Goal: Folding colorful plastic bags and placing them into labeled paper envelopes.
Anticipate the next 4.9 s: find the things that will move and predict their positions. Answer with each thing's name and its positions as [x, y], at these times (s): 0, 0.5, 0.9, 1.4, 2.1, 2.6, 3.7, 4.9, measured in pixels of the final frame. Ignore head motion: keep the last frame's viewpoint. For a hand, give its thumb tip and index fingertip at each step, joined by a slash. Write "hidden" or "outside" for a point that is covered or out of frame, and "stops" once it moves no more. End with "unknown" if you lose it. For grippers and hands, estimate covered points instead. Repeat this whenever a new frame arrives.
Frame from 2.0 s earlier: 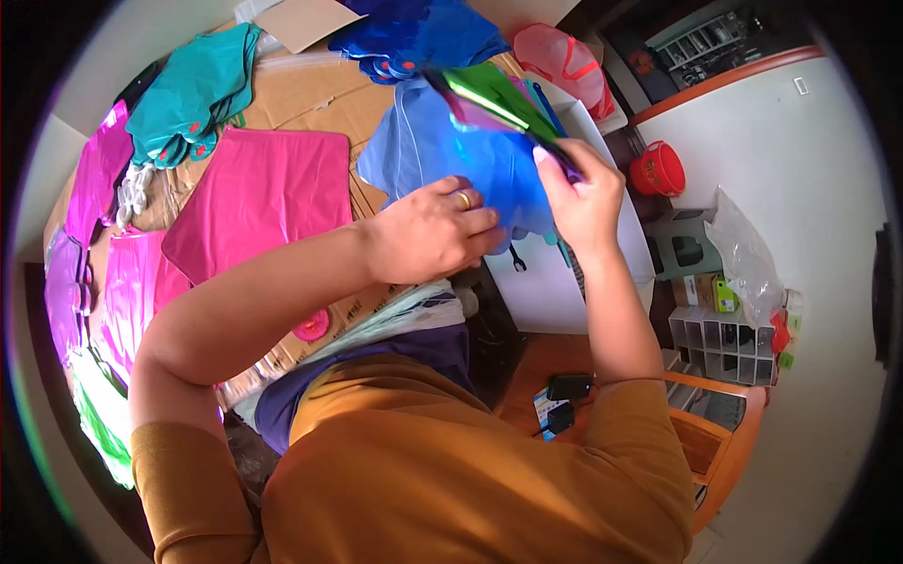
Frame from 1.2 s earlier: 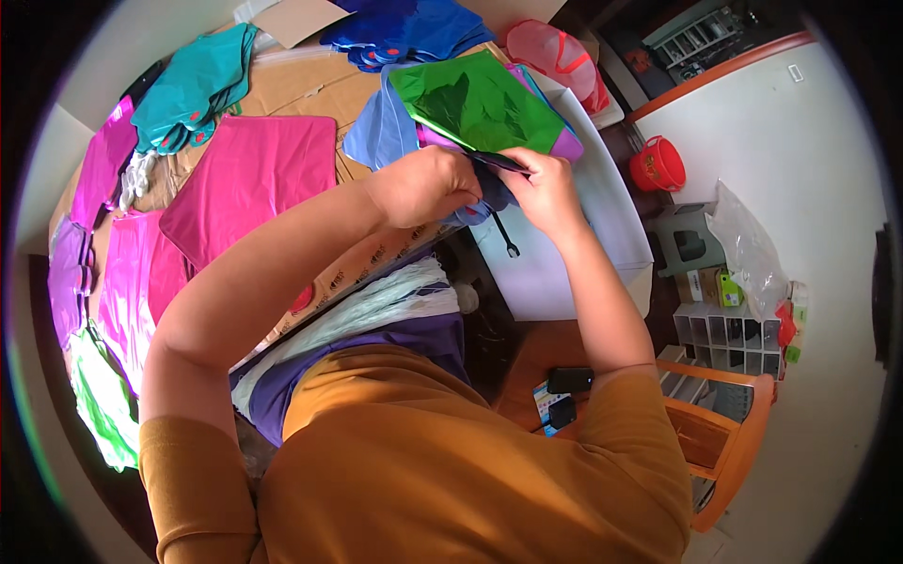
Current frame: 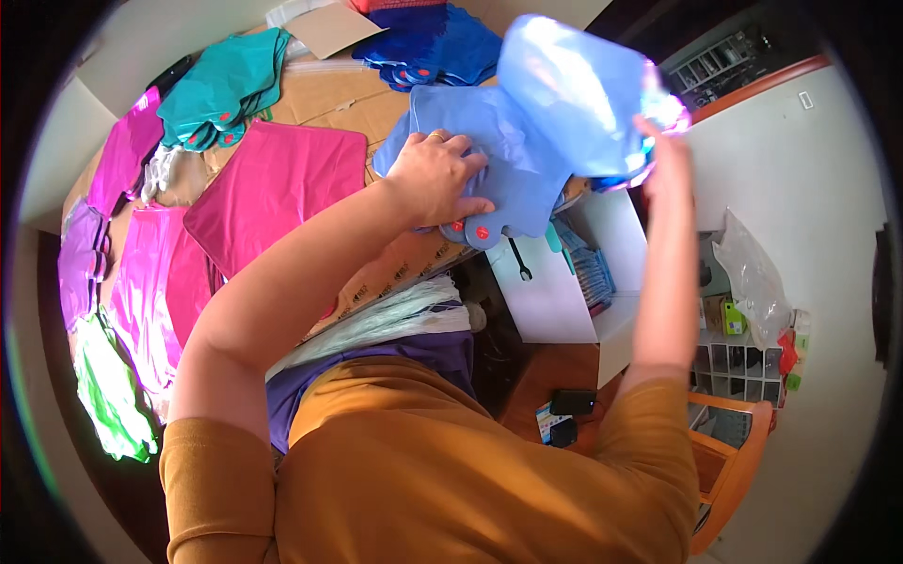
stack of colorful foil bags with green top: [586, 96] outside [256, 214] [253, 223] [268, 196] [271, 213] [262, 239] [283, 279]
light blue foil bag: [576, 96] outside hidden hidden hidden hidden hidden hidden
left hand: [484, 206]/[480, 162] [491, 212]/[485, 163] [297, 374]/[290, 360] [241, 274]/[231, 234] [266, 261]/[268, 233] [201, 263]/[209, 228] [315, 329]/[348, 318] [346, 344]/[363, 338]
right hand: [638, 112]/[637, 114] outside [330, 255]/[305, 250] [318, 271]/[298, 225] [326, 243]/[314, 235] [331, 263]/[314, 242] [336, 294]/[322, 271] [408, 281]/[420, 281]

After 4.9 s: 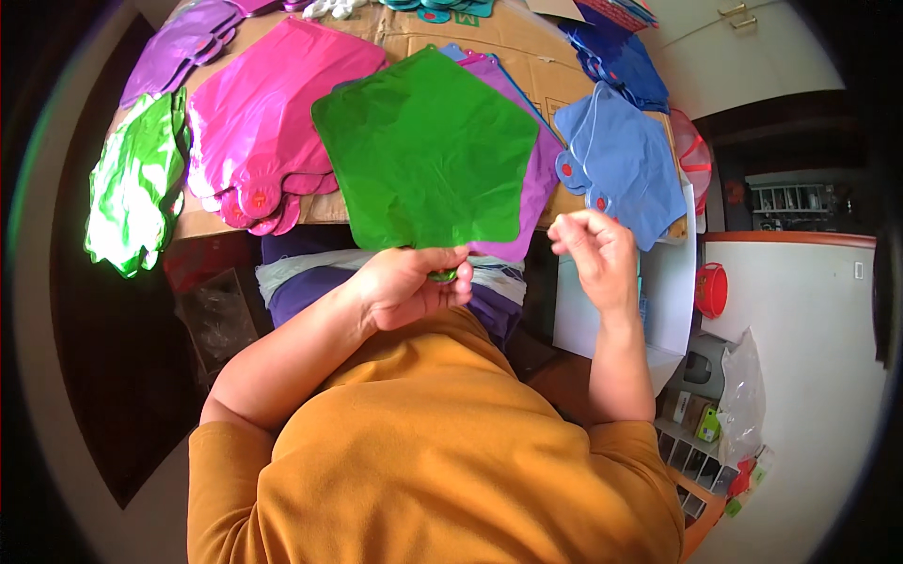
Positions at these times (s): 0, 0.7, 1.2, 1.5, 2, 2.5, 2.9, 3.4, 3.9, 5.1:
stack of colorful foil bags with green top: [429, 155] [445, 181] [461, 190] [453, 173] [457, 178] [464, 176] [471, 175] [477, 169] [469, 167] [468, 176]
left hand: [460, 247]/[474, 251] [456, 284]/[472, 284] [454, 296]/[462, 295] [460, 273]/[470, 272] [489, 270]/[497, 286] [491, 263]/[497, 273] [493, 260]/[500, 270] [485, 256]/[486, 270] [481, 254]/[482, 262] [464, 243]/[489, 251]
right hand: [556, 219]/[553, 227] [518, 208]/[511, 174] [542, 139]/[532, 122] [512, 118]/[509, 117] [432, 54]/[491, 63] [484, 67]/[493, 70] [496, 69]/[503, 76] [483, 63]/[485, 64] [493, 67]/[489, 67] [497, 84]/[478, 72]

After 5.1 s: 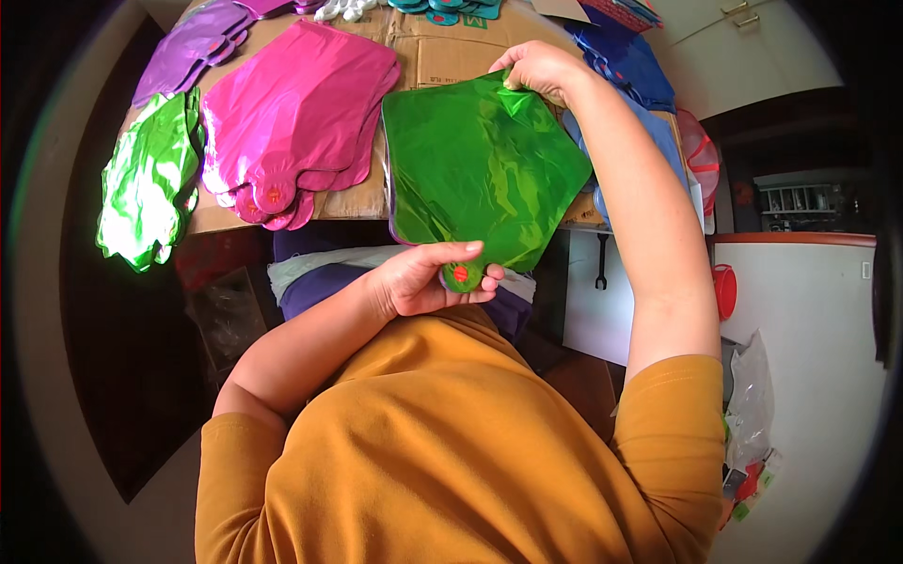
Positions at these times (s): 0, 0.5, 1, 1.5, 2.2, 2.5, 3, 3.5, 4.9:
stack of colorful foil bags with green top: [480, 175] [482, 170] [484, 166] [485, 164] [489, 165] [486, 167] [484, 167] [489, 160] [508, 178]
left hand: [476, 239]/[501, 248] [493, 252]/[498, 257] [491, 239]/[497, 247] [488, 238]/[495, 244] [494, 240]/[499, 251] [495, 240]/[500, 248] [496, 243]/[501, 251] [497, 230]/[502, 237] [511, 237]/[515, 249]
right hand: [507, 85]/[489, 74] [506, 83]/[490, 73] [505, 81]/[489, 72] [502, 77]/[488, 67] [476, 60]/[496, 75] [479, 68]/[498, 76] [479, 65]/[494, 76] [506, 74]/[491, 68] [451, 123]/[438, 128]

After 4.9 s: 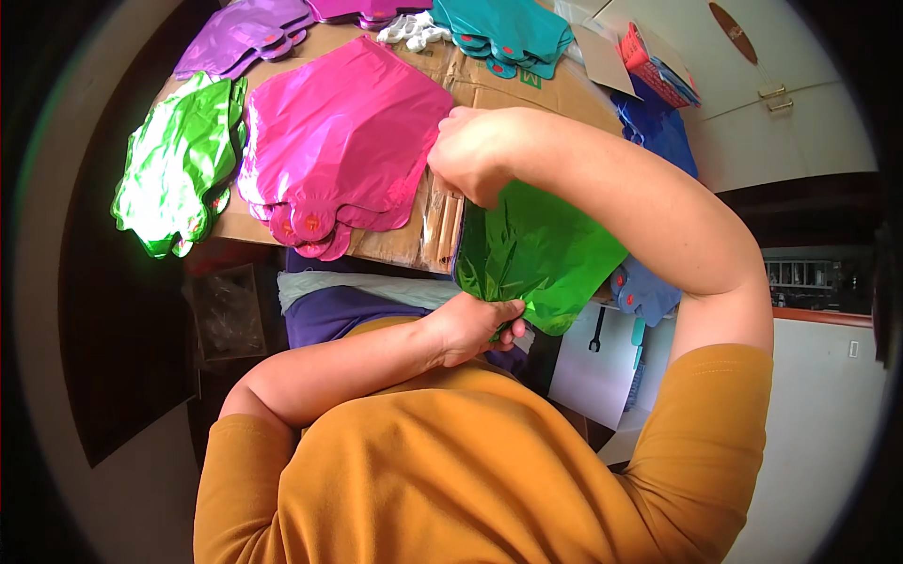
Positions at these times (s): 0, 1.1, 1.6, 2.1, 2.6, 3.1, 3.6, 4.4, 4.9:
stack of colorful foil bags with green top: [533, 247] [541, 229] [525, 221] [509, 217] [508, 216] [507, 218] [507, 224] [535, 224] [530, 227]
left hand: [525, 301]/[526, 313] [515, 286]/[511, 292] [512, 291]/[512, 306] [507, 288]/[509, 304] [508, 284]/[508, 292] [506, 289]/[509, 293] [503, 284]/[510, 292] [502, 290]/[507, 295] [511, 198]/[513, 184]
right hand: [491, 183]/[477, 185] [541, 187]/[527, 177] [476, 157]/[469, 145] [472, 145]/[468, 140] [463, 143]/[459, 137] [456, 146]/[452, 138] [504, 152]/[492, 146] [545, 186]/[542, 181] [540, 183]/[537, 178]

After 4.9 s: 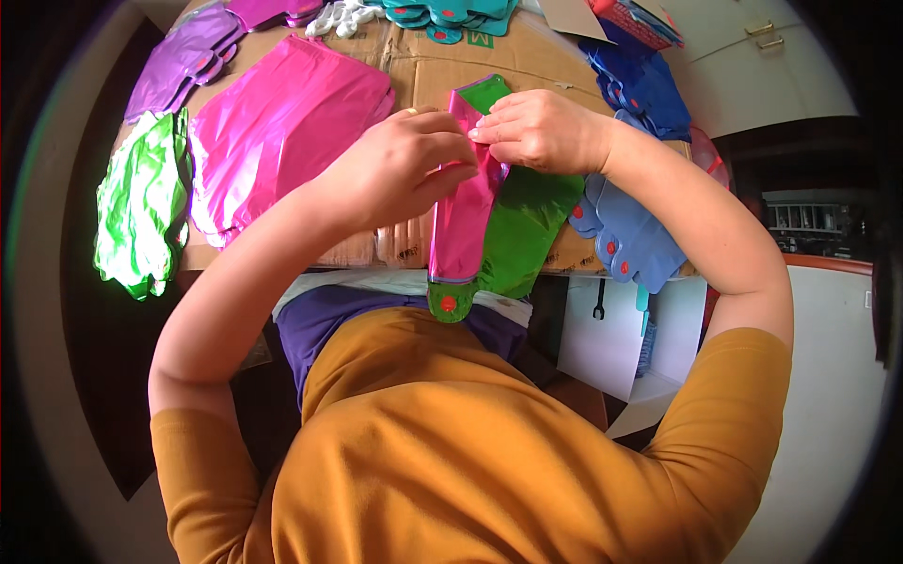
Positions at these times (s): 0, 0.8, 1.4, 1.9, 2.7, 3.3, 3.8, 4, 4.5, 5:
stack of colorful foil bags with green top: [498, 204] [503, 195] [509, 181] [507, 177] [507, 174] [486, 166] [483, 166] [483, 171] [508, 176] [486, 172]
dark pink foil bag: [463, 209] [474, 186] [483, 177] [481, 180] [480, 178] [487, 154] [485, 155] [488, 157] [480, 178] [473, 176]
left hand: [466, 178]/[467, 162] [459, 210]/[478, 143] [464, 199]/[478, 129] [459, 230]/[476, 133] [454, 230]/[479, 133] [452, 218]/[466, 100] [453, 227]/[477, 97] [455, 226]/[469, 90] [452, 228]/[474, 107] [457, 229]/[465, 91]
right hand: [507, 153]/[503, 147] [562, 264]/[582, 275] [537, 195]/[530, 199] [534, 159]/[558, 160] [543, 203]/[560, 194] [453, 233]/[485, 165] [465, 234]/[477, 175] [470, 242]/[501, 163] [550, 179]/[562, 167] [487, 171]/[506, 140]

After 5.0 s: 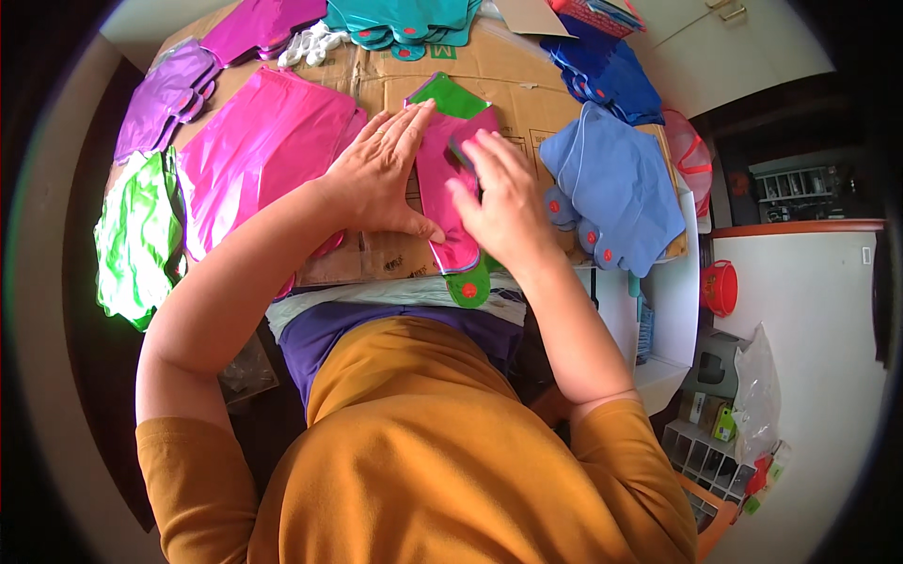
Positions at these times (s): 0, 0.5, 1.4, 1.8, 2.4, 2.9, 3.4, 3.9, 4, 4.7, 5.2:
dark pink foil bag: [446, 183] [459, 149] [455, 176] [454, 182] stops
left hand: [437, 236]/[428, 102] [423, 212]/[431, 105] [434, 231]/[438, 110] [436, 233]/[443, 130] [436, 232]/[452, 136] [435, 230]/[454, 141] [439, 230]/[456, 143] [438, 233]/[454, 142] [439, 233]/[451, 142] [437, 232]/[461, 148] [439, 235]/[458, 150]
right hand: [458, 177]/[473, 144] [414, 207]/[432, 153] [433, 184]/[453, 127] [461, 171]/[469, 122] [448, 254]/[452, 190] [492, 278]/[487, 216] [493, 270]/[485, 220] [493, 267]/[484, 228] [493, 267]/[484, 228] [464, 279]/[451, 293] [468, 279]/[453, 292]

